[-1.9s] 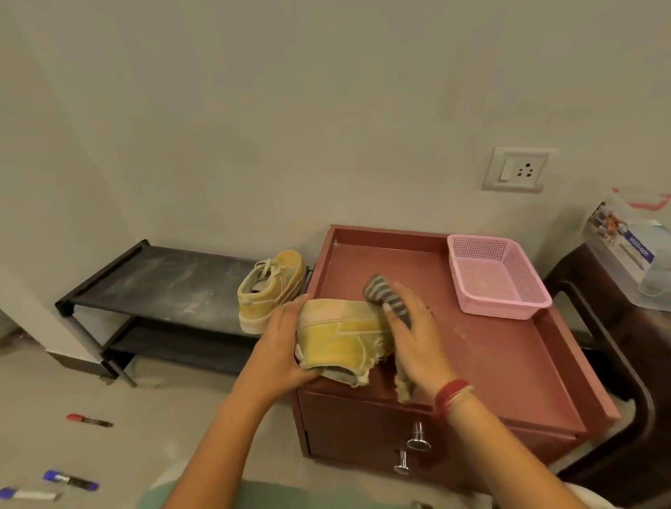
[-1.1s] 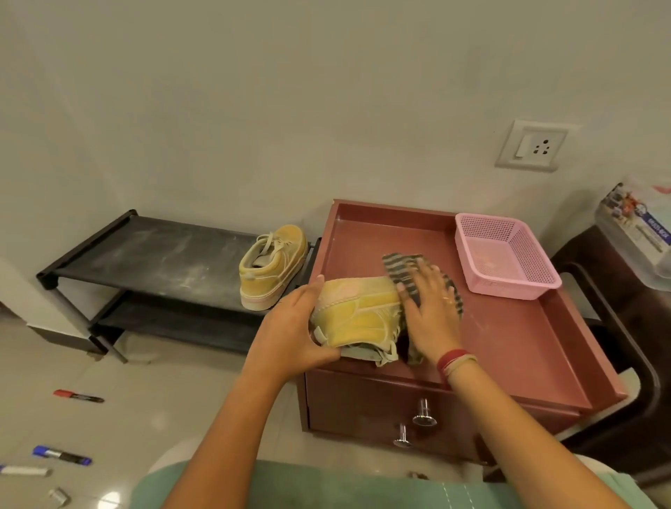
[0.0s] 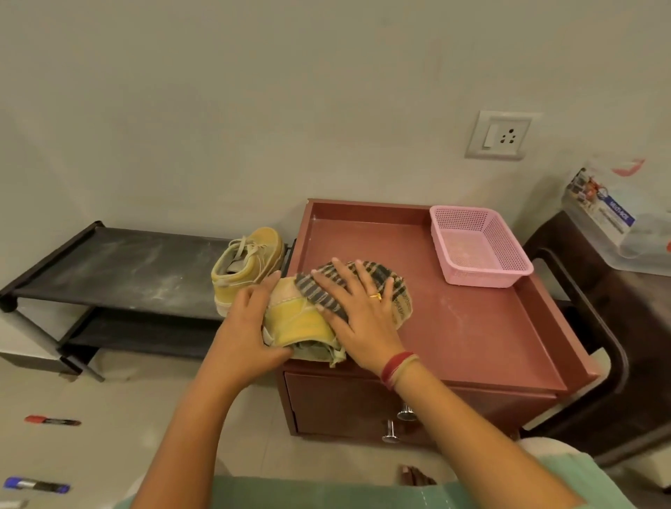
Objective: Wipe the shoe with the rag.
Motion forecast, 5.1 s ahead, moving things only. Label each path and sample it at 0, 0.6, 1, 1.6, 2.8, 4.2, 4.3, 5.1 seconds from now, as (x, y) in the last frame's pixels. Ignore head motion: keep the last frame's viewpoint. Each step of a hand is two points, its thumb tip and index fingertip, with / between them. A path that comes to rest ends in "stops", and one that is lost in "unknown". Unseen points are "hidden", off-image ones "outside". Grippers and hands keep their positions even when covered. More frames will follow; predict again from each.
yellow sneaker: (306, 318) (306, 313) (320, 304) (308, 304) (299, 283) (285, 284) (256, 285) (189, 257)
checked rag: (354, 291) (358, 272) (402, 288) (399, 281) (424, 274) (383, 275) (371, 277) (316, 276)
left hand: (293, 346)/(279, 267) (297, 346)/(264, 256) (291, 337)/(280, 266) (280, 333)/(275, 267) (281, 272)/(256, 281) (239, 332)/(244, 271) (206, 334)/(204, 268) (166, 300)/(155, 260)
right hand: (318, 302)/(315, 266) (325, 274)/(328, 244) (397, 274)/(392, 278) (399, 268)/(393, 268) (429, 260)/(421, 253) (386, 256)/(379, 257) (375, 257)/(367, 259) (320, 254)/(311, 255)

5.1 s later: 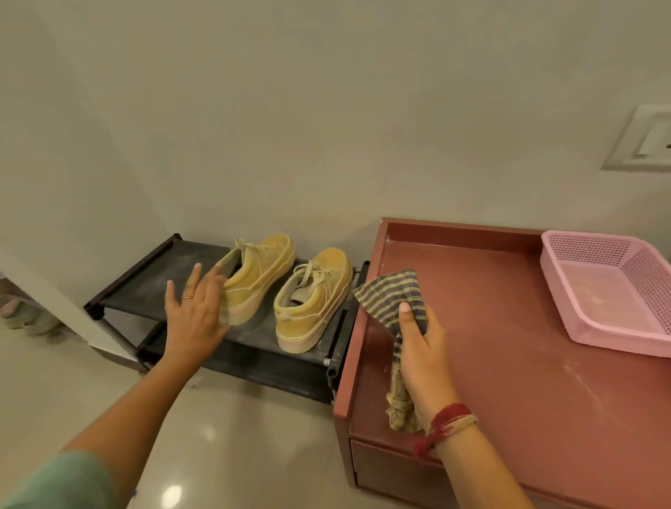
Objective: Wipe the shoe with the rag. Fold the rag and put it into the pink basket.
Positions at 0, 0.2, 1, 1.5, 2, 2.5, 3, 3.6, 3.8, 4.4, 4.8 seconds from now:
checked rag: (397, 325) (399, 320) (468, 345) (467, 350) (475, 390) (503, 396) (509, 378) (599, 334) (621, 276) (591, 288) (600, 284)
left hand: (229, 327)/(221, 284) (232, 339)/(235, 293) (442, 365)/(425, 331) (487, 349)/(477, 332) (495, 340)/(504, 331) (508, 356)/(508, 361) (491, 343)/(469, 314) (599, 348)/(580, 270) (623, 279)/(610, 238) (575, 282)/(570, 279) (598, 278)/(603, 259)
right hand: (403, 299)/(392, 298) (408, 294)/(396, 290) (539, 376)/(493, 335) (508, 377)/(507, 376) (518, 385)/(508, 338) (550, 356)/(566, 357) (574, 341)/(604, 349) (664, 340)/outside outside (647, 280)/(627, 273) (644, 288)/(621, 286)

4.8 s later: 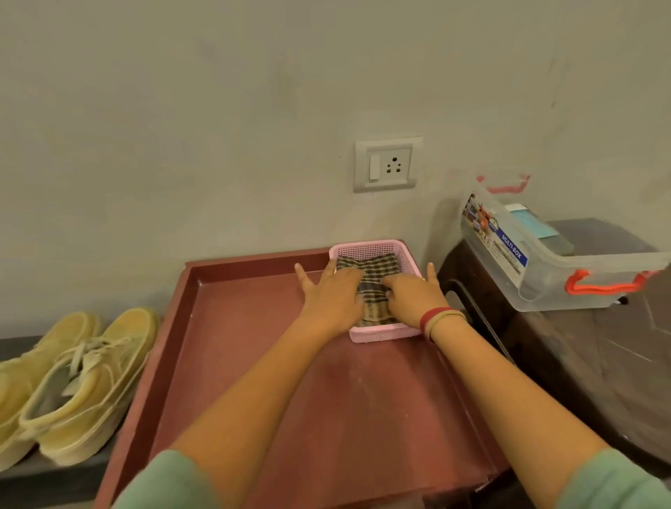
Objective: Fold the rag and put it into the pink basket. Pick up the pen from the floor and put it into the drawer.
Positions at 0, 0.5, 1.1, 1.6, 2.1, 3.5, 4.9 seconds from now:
left hand: (355, 290)/(362, 271) outside outside outside unknown
right hand: (389, 289)/(380, 289) (312, 465)/(290, 459) (207, 434)/(188, 426) (131, 348)/(97, 336) (49, 372)/outside outside outside

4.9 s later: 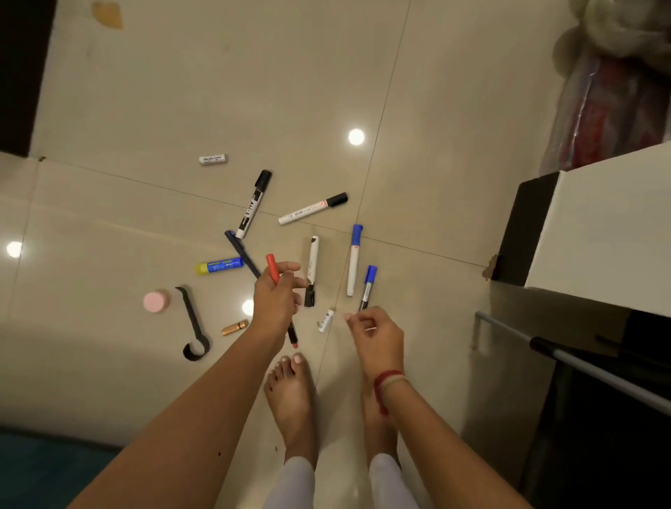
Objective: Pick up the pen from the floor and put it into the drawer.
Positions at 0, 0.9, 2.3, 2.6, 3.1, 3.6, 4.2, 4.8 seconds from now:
red-capped pen: (282, 298) (262, 322) (215, 296) (213, 283) hidden hidden hidden hidden
black marker with blue cap: (367, 291) (245, 308) (208, 318) (186, 297) (190, 302) (161, 318) (169, 324) (165, 329)
white marker with blue cap: (353, 259) (353, 259) (211, 321) (205, 304) (205, 321) (193, 335) (173, 331) (177, 332)
white marker with black cap: (312, 271) (312, 271) (289, 266) (186, 319) (191, 328) (169, 345) (169, 360) (165, 367)
white marker with red print and black cap: (312, 209) (312, 209) (312, 209) (312, 209) (321, 206) (179, 315) (174, 346) (170, 352)
black-and-white labelled marker: (254, 204) (254, 204) (254, 204) (254, 204) (254, 204) (254, 204) (254, 205) (202, 288)
left hand: (285, 273)/(298, 268) (253, 292)/(248, 283) (209, 286)/(203, 288) (194, 283)/(194, 282) (194, 292)/(188, 285) (137, 306)/(156, 305) (164, 319)/(158, 315) (154, 326)/(152, 320)
right hand: (348, 314)/(356, 321) (299, 302)/(306, 296) (280, 292)/(283, 283) (183, 344)/(185, 325) (339, 214)/(333, 197) (192, 334)/(189, 324) (274, 210)/(250, 189) (209, 305)/(211, 298)

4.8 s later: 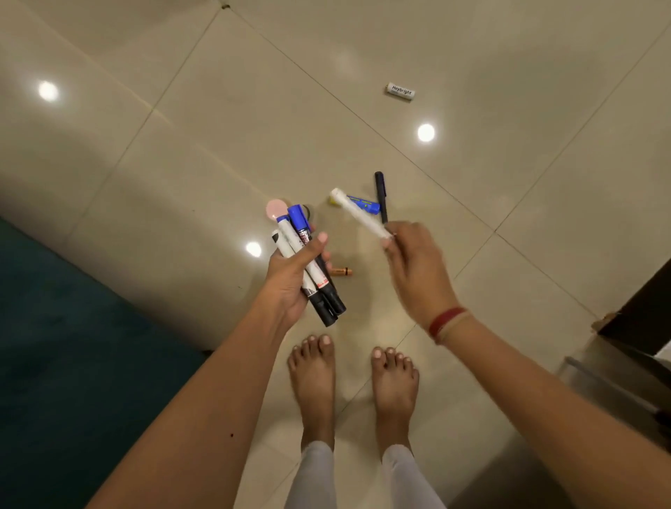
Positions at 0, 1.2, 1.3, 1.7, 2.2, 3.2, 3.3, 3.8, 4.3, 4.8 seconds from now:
black marker with blue cap: (309, 241) (288, 263) (291, 261) (270, 253) (261, 235) (242, 263) (242, 263) (234, 250) (246, 253) (320, 287)
white marker with blue cap: (294, 249) (277, 273) (279, 271) hidden hidden hidden hidden hidden hidden hidden
white marker with black cap: (304, 279) (285, 303) (290, 302) (275, 296) (267, 281) (248, 312) (246, 312) (231, 298) (242, 302) (304, 367)
white marker with red print and black cap: (311, 267) (292, 287) (296, 286) (280, 285) (272, 269) (253, 296) (251, 296) (237, 279) (250, 286) (320, 345)
black-and-white labelled marker: (364, 217) (286, 290) (290, 290) (276, 286) (268, 268) (248, 298) (244, 299) (230, 286) (241, 291) (304, 346)
dark slim pen: (383, 207) (337, 227) (308, 254) (282, 274) (274, 256) (244, 280) (240, 283) hidden hidden hidden
blue and yellow glue stick: (358, 204) (358, 204) (358, 204) (358, 204) (358, 204) (264, 278) (258, 283) (240, 272) (255, 277) (321, 325)
small round pink container: (277, 209) (277, 209) (277, 209) (277, 209) (277, 209) (277, 209) (277, 209) (281, 208) (324, 219) (452, 330)
left hand: (325, 235)/(315, 228) (303, 256)/(297, 245) (310, 252)/(302, 249) (292, 249)/(280, 249) (283, 235)/(269, 238) (272, 265)/(255, 269) (264, 275)/(257, 274) (246, 265)/(248, 253) (262, 266)/(260, 264) (342, 312)/(338, 311)
right hand: (387, 238)/(383, 232) (350, 268)/(349, 258) (327, 292)/(324, 279) (338, 298)/(330, 277) (388, 208)/(386, 195) (279, 307)/(272, 285) (274, 312)/(268, 289) (283, 215)/(276, 186) (315, 228)/(323, 209) (414, 330)/(460, 322)

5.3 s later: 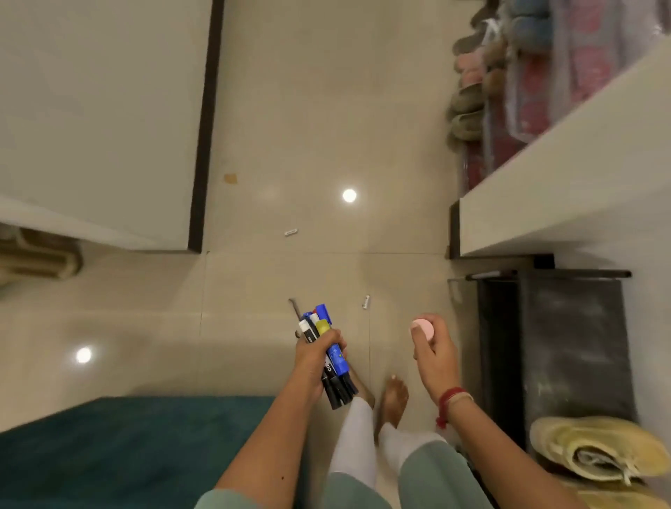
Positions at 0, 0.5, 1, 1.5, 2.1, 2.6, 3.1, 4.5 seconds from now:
black marker with blue cap: (328, 324) (511, 446) outside outside outside outside outside outside
white marker with black cap: (322, 372) (466, 492) outside outside outside outside outside outside
white marker with red print and black cap: (330, 358) (487, 487) outside outside outside outside outside outside
black-and-white labelled marker: (322, 361) (475, 484) outside outside outside outside outside outside
blue and yellow glue stick: (332, 348) (506, 489) outside outside outside outside outside outside
small round pink container: (421, 330) (559, 482) outside outside outside outside outside outside
left hand: (346, 339)/(338, 338) (527, 497)/(505, 465) outside outside outside outside outside outside
right hand: (413, 326)/(414, 322) (563, 488)/(564, 465) outside outside outside outside outside outside

